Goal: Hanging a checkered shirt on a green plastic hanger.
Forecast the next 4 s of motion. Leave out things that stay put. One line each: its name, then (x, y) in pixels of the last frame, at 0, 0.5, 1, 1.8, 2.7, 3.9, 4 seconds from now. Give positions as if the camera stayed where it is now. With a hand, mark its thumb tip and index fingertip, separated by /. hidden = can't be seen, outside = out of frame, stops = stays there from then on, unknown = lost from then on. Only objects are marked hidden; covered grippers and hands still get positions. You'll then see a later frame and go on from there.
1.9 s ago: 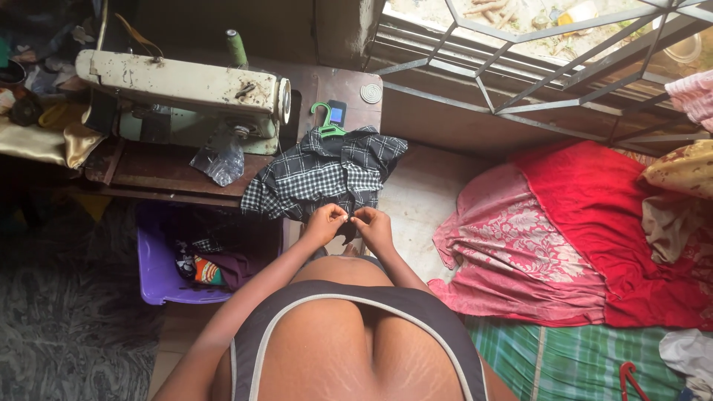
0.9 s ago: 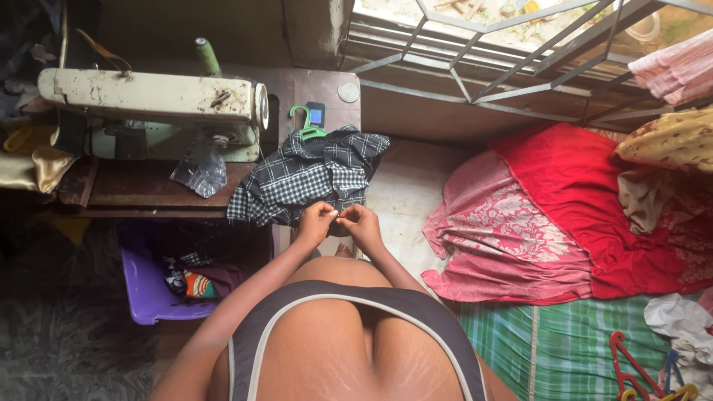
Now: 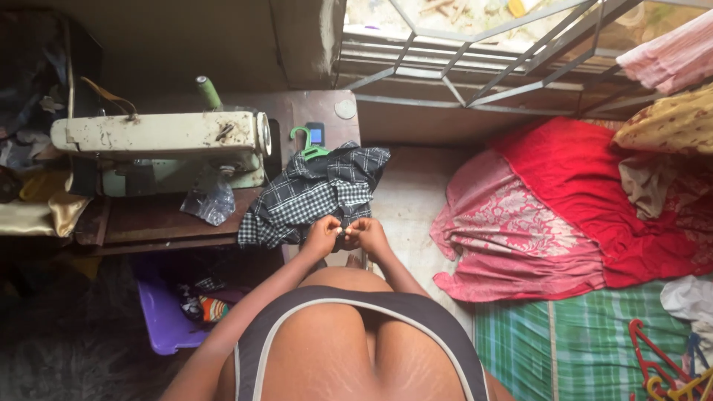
black and white checkered shirt: (321, 194) (320, 192) (327, 179) (313, 153) stops
green plastic hanger: (310, 149) (305, 143) (303, 119) (335, 66) (342, 75) stops
left hand: (338, 229)/(336, 224) (286, 195)/(277, 185) (273, 182)/(262, 172) (281, 82)/(276, 72) (331, 203)/(331, 197) (338, 205)/(331, 201) (339, 205)/(332, 203)
right hand: (348, 227)/(349, 229) (372, 181)/(375, 178) (369, 135)/(381, 117) (338, 177)/(342, 156) (338, 210)/(344, 204) (342, 203)/(344, 201) (343, 203)/(345, 200)

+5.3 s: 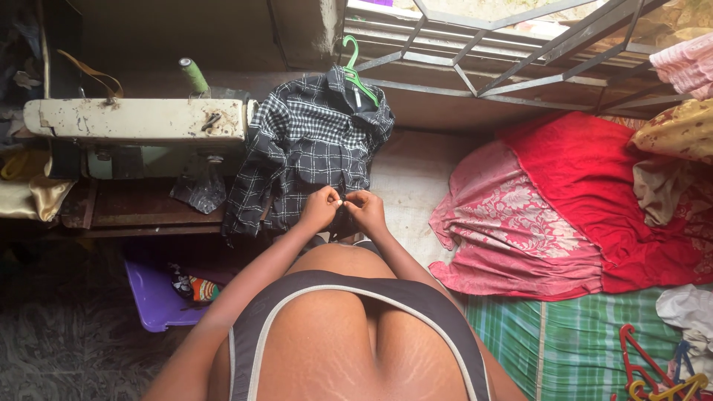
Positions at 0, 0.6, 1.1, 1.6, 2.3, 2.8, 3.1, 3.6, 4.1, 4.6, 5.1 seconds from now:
left hand: (341, 202)/(337, 200) (340, 200)/(337, 199) (340, 203)/(337, 201) (341, 202)/(337, 201) (341, 200)/(340, 200) (341, 198)/(340, 199) (340, 196)/(339, 196) (335, 157)/(338, 160) (332, 172)/(333, 160) (337, 182)/(339, 174) (342, 188)/(341, 183)
right hand: (345, 203)/(346, 198) (348, 202)/(349, 196) (347, 204)/(348, 197) (346, 206)/(346, 200) (343, 204)/(347, 202) (345, 206)/(351, 202) (348, 203)/(352, 203) (349, 175)/(346, 173) (341, 191)/(348, 190) (349, 178)/(351, 178) (354, 185)/(354, 182)

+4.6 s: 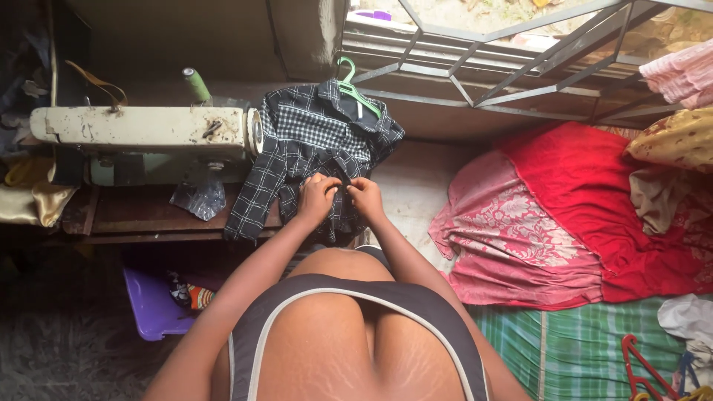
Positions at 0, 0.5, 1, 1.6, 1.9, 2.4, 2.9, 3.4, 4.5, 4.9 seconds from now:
black and white checkered shirt: (321, 154) (322, 151) (320, 152) (323, 155) (324, 154) (324, 155) (321, 156) (322, 156) (319, 177) (331, 170)
left hand: (336, 188)/(338, 181) (341, 195)/(340, 189) (347, 192)/(341, 189) (351, 196)/(347, 194) (352, 195)/(348, 194) (351, 191)/(351, 193) (351, 192)/(351, 197) (347, 189)/(349, 193) (325, 247)/(317, 246) (325, 247)/(320, 244)
right hand: (348, 185)/(350, 184) (353, 192)/(353, 189) (362, 190)/(364, 189) (356, 196)/(357, 193) (358, 195)/(357, 193) (355, 194)/(357, 193) (362, 195)/(362, 194) (351, 217)/(358, 207) (368, 129)/(379, 93) (383, 106)/(386, 93)

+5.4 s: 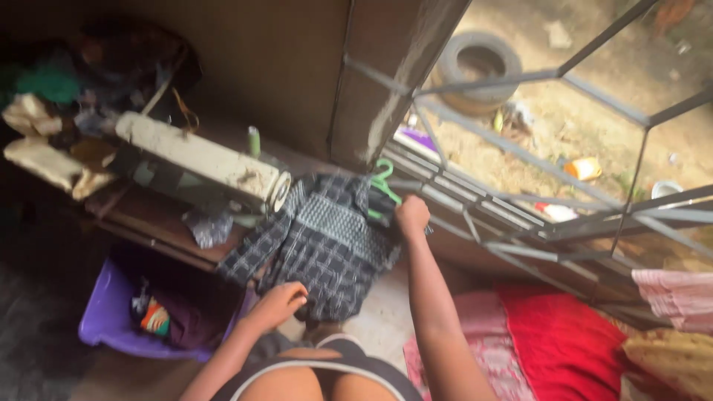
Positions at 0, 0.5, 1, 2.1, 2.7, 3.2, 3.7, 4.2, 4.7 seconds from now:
black and white checkered shirt: (329, 243) (303, 298) outside outside outside outside outside hidden hidden
green plastic hanger: (380, 182) (345, 288) outside outside outside outside hidden hidden hidden
left hand: (303, 301)/(303, 295) (284, 310)/(263, 280) outside outside outside outside outside unknown
right hand: (398, 203)/(403, 203) (382, 294)/(383, 281) outside outside outside outside outside unknown

